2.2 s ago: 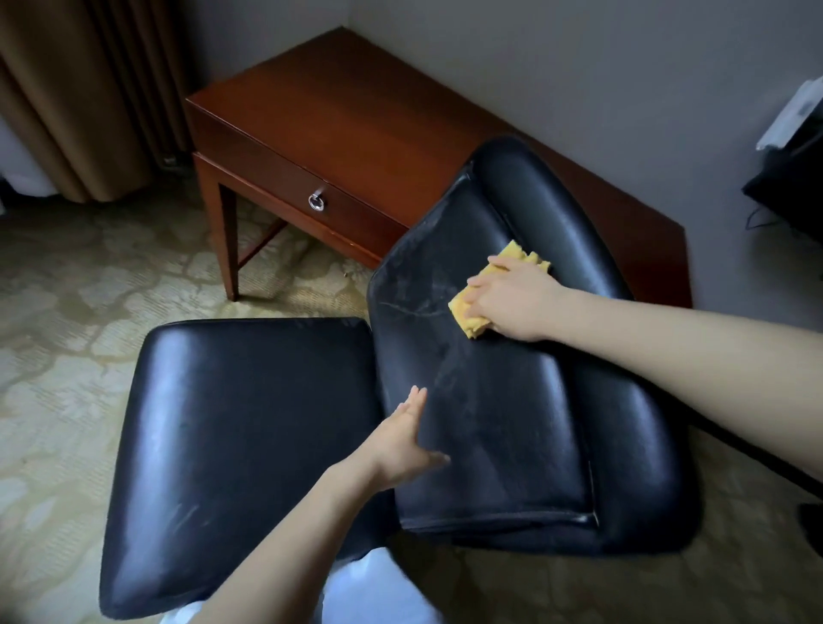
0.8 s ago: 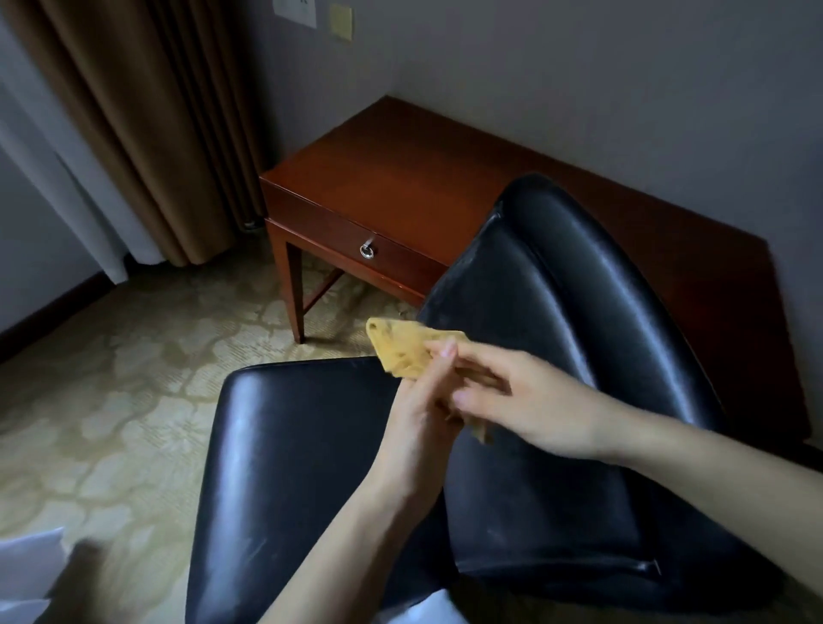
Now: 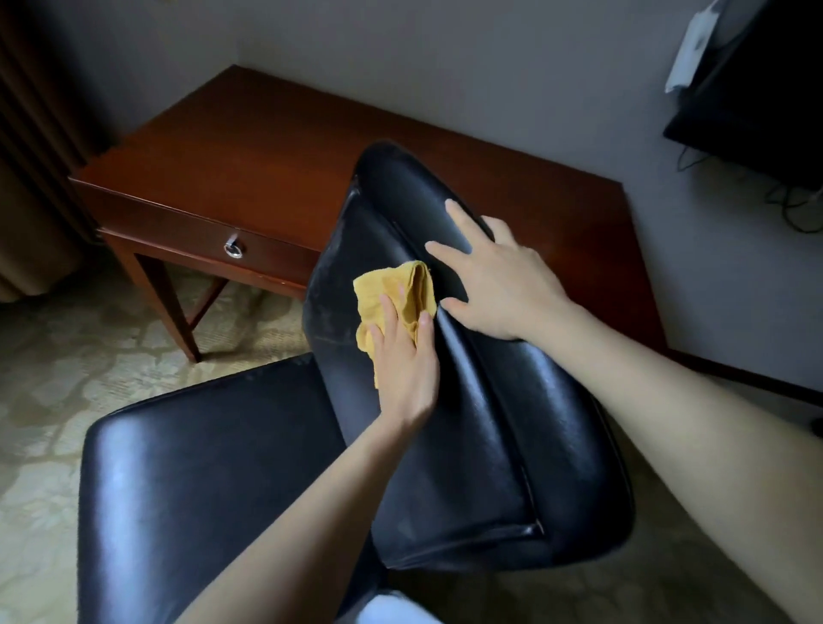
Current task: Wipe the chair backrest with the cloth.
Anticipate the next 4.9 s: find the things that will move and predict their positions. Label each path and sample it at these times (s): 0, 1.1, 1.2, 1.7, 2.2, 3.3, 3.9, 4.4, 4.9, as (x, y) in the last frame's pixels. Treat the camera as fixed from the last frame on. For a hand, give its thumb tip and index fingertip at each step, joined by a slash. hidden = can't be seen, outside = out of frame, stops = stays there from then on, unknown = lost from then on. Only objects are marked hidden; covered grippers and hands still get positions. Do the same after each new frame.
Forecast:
yellow cleaning cloth: (395, 306) (393, 402) (408, 438) (390, 460) (335, 328) (354, 296) (338, 196) (309, 245) (339, 288)
black leather swivel chair: (379, 425) (345, 429) (341, 428) (335, 424) (358, 412) (371, 384) (359, 340) (346, 331) (334, 343)
left hand: (421, 312)/(388, 282) (429, 418)/(399, 380) (447, 467)/(420, 424) (426, 481)/(383, 441) (354, 324)/(333, 316) (372, 291)/(340, 271) (348, 189)/(340, 169) (314, 248)/(308, 244) (361, 282)/(335, 264)
right hand: (439, 295)/(426, 234) (426, 274)/(419, 231) (418, 282)/(416, 231) (424, 362)/(402, 302) (432, 358)/(416, 327) (382, 249)/(360, 235) (377, 249)/(358, 240) stops

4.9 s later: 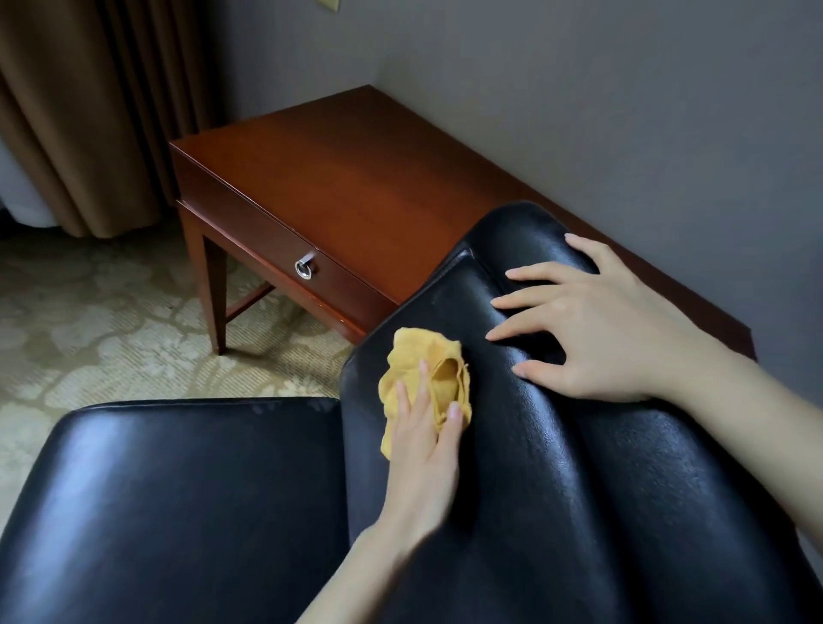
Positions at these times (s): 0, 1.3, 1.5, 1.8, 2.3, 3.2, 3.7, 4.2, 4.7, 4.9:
yellow cleaning cloth: (426, 383) (467, 420) (458, 351) (396, 352) (404, 565) (448, 453) outside outside outside outside
black leather swivel chair: (405, 482) (407, 516) (412, 523) (430, 523) (422, 576) outside outside outside outside outside
left hand: (460, 389)/(428, 347) (512, 462)/(478, 388) (495, 381)/(460, 322) (411, 366)/(389, 343) (438, 607)/(399, 538) (473, 469)/(430, 436) outside outside outside outside
right hand: (506, 365)/(480, 336) (510, 357)/(479, 326) (512, 352)/(478, 303) (515, 352)/(486, 306) (511, 369)/(482, 334) outside outside outside outside outside

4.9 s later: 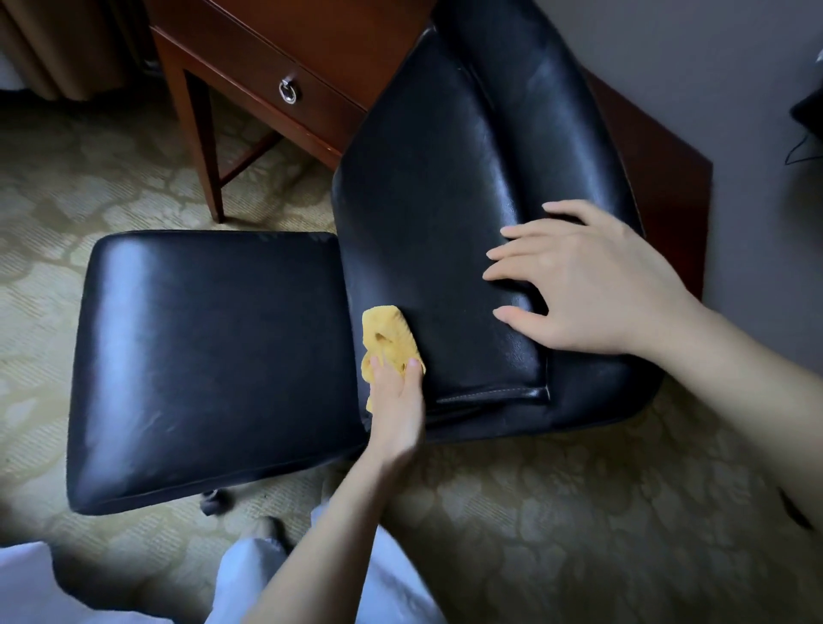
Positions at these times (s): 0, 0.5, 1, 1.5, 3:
yellow cleaning cloth: (390, 347) (363, 314) (358, 372) (339, 244) (359, 205)
black leather swivel chair: (373, 289) (396, 283) (363, 282) (371, 260) (378, 219)
left hand: (410, 355)/(395, 336) (377, 322)/(379, 319) (372, 375)/(380, 371) (351, 238)/(352, 244) (370, 213)/(368, 208)
right hand: (497, 309)/(493, 278) (445, 302)/(428, 280) (360, 287)/(341, 277) (374, 252)/(352, 248) (380, 198)/(364, 179)

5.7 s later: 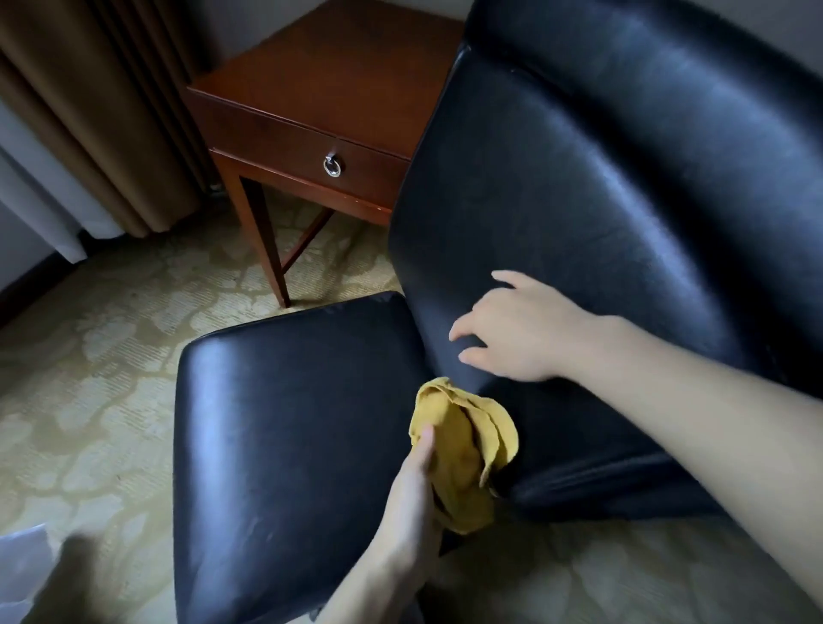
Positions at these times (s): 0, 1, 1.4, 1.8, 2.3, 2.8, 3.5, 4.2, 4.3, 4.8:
yellow cleaning cloth: hidden outside outside outside outside outside (490, 423) (469, 459) (482, 482) (534, 405)

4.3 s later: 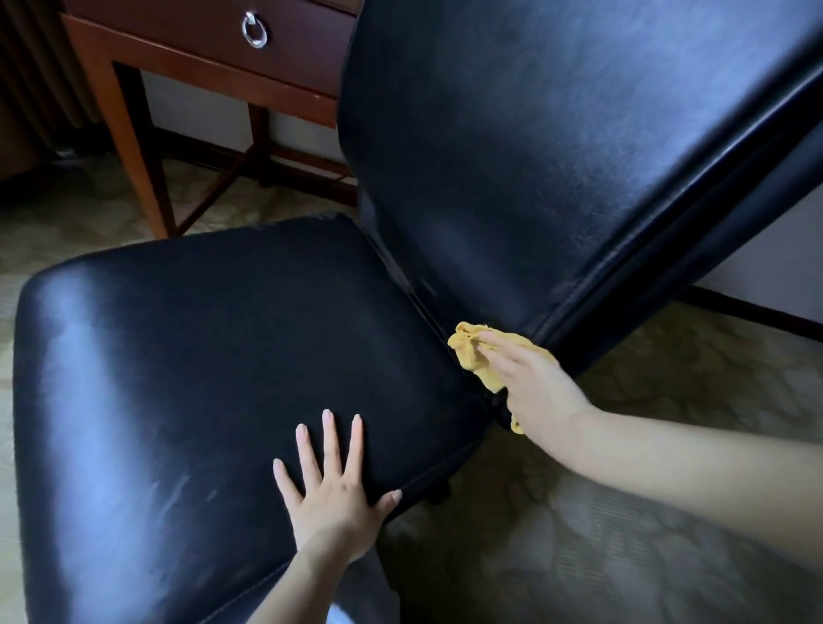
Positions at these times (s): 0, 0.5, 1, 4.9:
yellow cleaning cloth: (495, 360) (598, 150) (438, 280) (613, 194)
black leather swivel chair: (411, 283) (409, 290) (402, 303) (443, 249)
left hand: (401, 486)/(351, 419) (404, 484)/(352, 417) (402, 485)/(354, 418) (334, 423)/(325, 363)
right hand: (509, 399)/(479, 364) (544, 246)/(512, 192) (463, 349)/(444, 307) (660, 279)/(574, 234)

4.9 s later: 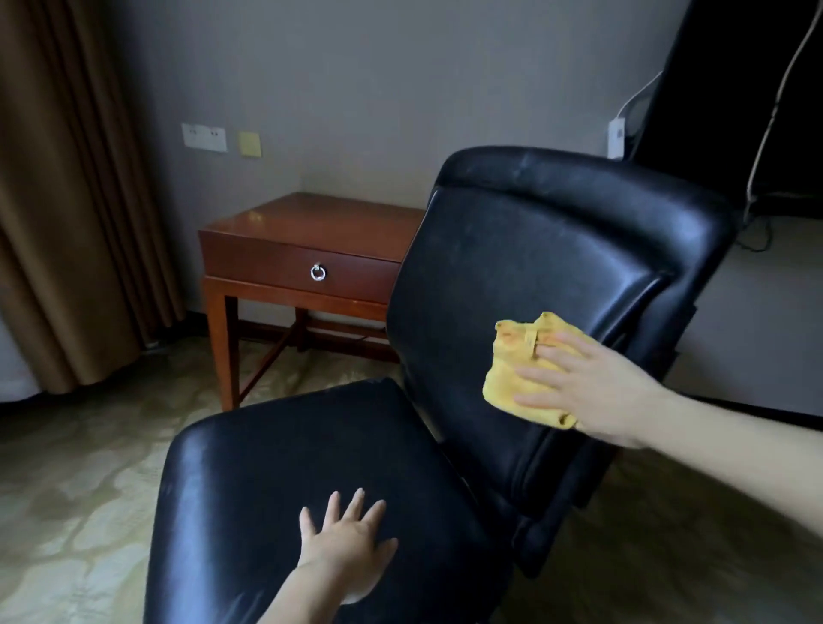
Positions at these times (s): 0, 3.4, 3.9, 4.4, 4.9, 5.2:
yellow cleaning cloth: (534, 371) hidden hidden (698, 222) (746, 215) (783, 234)
black leather swivel chair: (450, 405) hidden hidden (631, 322) (653, 414) (404, 614)

